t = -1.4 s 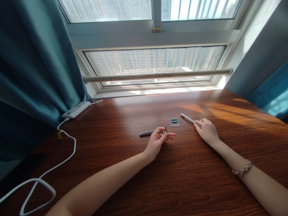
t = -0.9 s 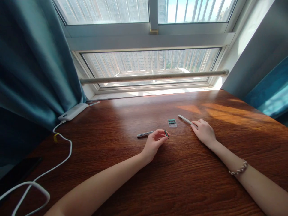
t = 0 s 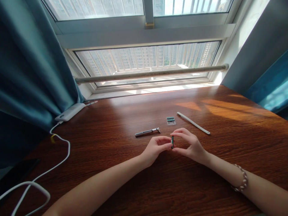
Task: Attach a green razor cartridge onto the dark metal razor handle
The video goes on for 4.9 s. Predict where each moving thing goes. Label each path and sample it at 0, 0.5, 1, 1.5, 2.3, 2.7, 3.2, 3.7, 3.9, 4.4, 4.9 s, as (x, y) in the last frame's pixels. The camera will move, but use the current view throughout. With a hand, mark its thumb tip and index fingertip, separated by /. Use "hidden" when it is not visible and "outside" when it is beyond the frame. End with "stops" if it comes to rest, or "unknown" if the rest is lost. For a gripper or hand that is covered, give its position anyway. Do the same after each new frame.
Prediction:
dark metal razor handle: (148, 132) (150, 132) (155, 126) (161, 149) (160, 147) (158, 144) (159, 147) (160, 149) (161, 150) (160, 149) (159, 146)
green razor cartridge: (173, 142) (182, 128) (181, 129) (173, 144) (173, 145) (172, 140) (172, 142) (174, 144) (175, 144) (173, 144) (179, 133)
left hand: (173, 145)/(175, 142) (161, 130)/(160, 127) (159, 126)/(157, 132) (168, 136)/(172, 145) (171, 141)/(172, 142) (173, 145)/(169, 134) (174, 149)/(170, 133) (174, 148)/(171, 134) (173, 145)/(173, 139) (173, 146)/(172, 140) (170, 140)/(171, 137)
right hand: (174, 150)/(172, 136) (187, 127)/(176, 131) (184, 132)/(178, 127) (178, 149)/(172, 136) (178, 148)/(170, 140) (177, 148)/(173, 133) (176, 149)/(171, 136) (178, 150)/(173, 138) (178, 151)/(174, 138) (176, 152)/(172, 138) (182, 139)/(176, 131)

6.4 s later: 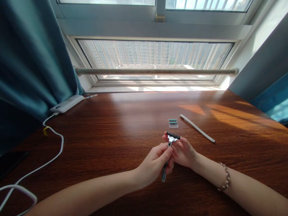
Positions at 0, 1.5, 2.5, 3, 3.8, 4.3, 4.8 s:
left hand: (172, 148)/(172, 158) (172, 147)/(172, 158) (172, 148)/(176, 160) (172, 153)/(176, 163) stops

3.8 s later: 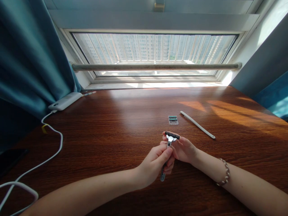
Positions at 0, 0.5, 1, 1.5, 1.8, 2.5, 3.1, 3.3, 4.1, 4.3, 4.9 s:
dark metal razor handle: (166, 158) (166, 158) (166, 159) (165, 156) (155, 148) (156, 149) (165, 151) (165, 151) stops
green razor cartridge: (172, 135) (173, 136) (174, 135) (171, 134) (163, 135) (163, 138) (171, 133) (171, 135) stops
left hand: (172, 148)/(174, 160) (173, 148)/(174, 161) (172, 147)/(173, 160) (169, 146)/(171, 157) (163, 136)/(161, 141) (163, 136)/(163, 142) (171, 148)/(170, 157) stops
right hand: (179, 138)/(164, 134) (182, 139)/(165, 135) (183, 138)/(166, 135) (179, 136)/(165, 133) (165, 144)/(162, 132) (163, 149)/(162, 133) (177, 140)/(164, 130) (178, 141)/(165, 131) stops

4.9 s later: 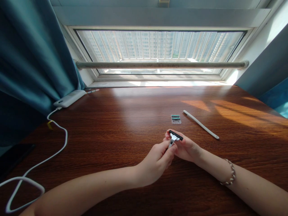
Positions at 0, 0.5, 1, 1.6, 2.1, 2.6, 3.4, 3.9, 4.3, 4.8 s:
dark metal razor handle: (170, 148) (169, 148) (168, 147) (167, 145) (168, 146) (165, 152) (164, 149) (162, 144) (160, 140) (169, 142)
green razor cartridge: (176, 135) (176, 135) (175, 135) (174, 134) (175, 134) (174, 133) (174, 131) (171, 125) (164, 121) (180, 129)
left hand: (176, 147)/(173, 157) (176, 146)/(173, 157) (175, 144)/(175, 155) (173, 143)/(173, 153) (173, 144)/(173, 153) (172, 141)/(172, 151) (174, 143)/(173, 144) (166, 132)/(174, 138) (162, 128)/(167, 137) (174, 141)/(177, 139)
right hand: (183, 141)/(168, 133) (184, 143)/(168, 133) (179, 143)/(168, 132) (179, 141)/(167, 129) (179, 141)/(169, 130) (177, 140)/(167, 130) (177, 136)/(169, 131) (180, 129)/(170, 127) (186, 120)/(184, 130) (185, 147)/(184, 146)

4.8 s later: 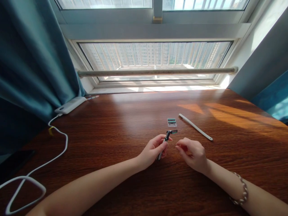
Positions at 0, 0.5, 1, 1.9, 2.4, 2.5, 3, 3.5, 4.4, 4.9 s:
dark metal razor handle: (163, 144) (168, 144) (166, 142) (156, 139) stops
green razor cartridge: (173, 131) (180, 138) (178, 136) (161, 123) stops
white toothbrush: (196, 127) (196, 127) (196, 127) (195, 127) (227, 118) (231, 120) (235, 124) (234, 123) (226, 123) (226, 123)
left hand: (168, 142)/(171, 141) (170, 149)/(173, 144) (169, 146)/(172, 139) (159, 133)/(162, 135) stops
right hand: (178, 148)/(177, 147) (179, 146)/(178, 134) (179, 142)/(177, 133) (191, 122)/(189, 121) (226, 117)/(226, 118) (230, 119)/(229, 121) (232, 121)/(236, 122) (232, 122)/(231, 121) (223, 121)/(223, 122) (222, 119)/(226, 118)

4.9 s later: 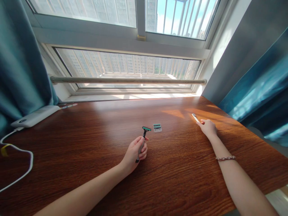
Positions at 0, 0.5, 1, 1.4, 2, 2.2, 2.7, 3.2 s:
dark metal razor handle: (141, 146) (142, 140) (173, 129) (197, 129) (196, 125) stops
green razor cartridge: (147, 128) (142, 123) (170, 115) (192, 118) stops
clear plastic cartridge case: (158, 128) (156, 128) (201, 117) (208, 122) stops
left hand: (145, 138)/(148, 141) (144, 132)/(147, 135) (174, 120)/(174, 120) (196, 122)/(194, 121) (197, 119)/(193, 118) unknown
right hand: (198, 122)/(201, 121) (151, 131)/(161, 120) (199, 119)/(210, 112) (206, 122)/(214, 117) (200, 126)/(202, 125) (198, 130)/(199, 129) (199, 128)/(200, 129) (198, 127)/(199, 130)

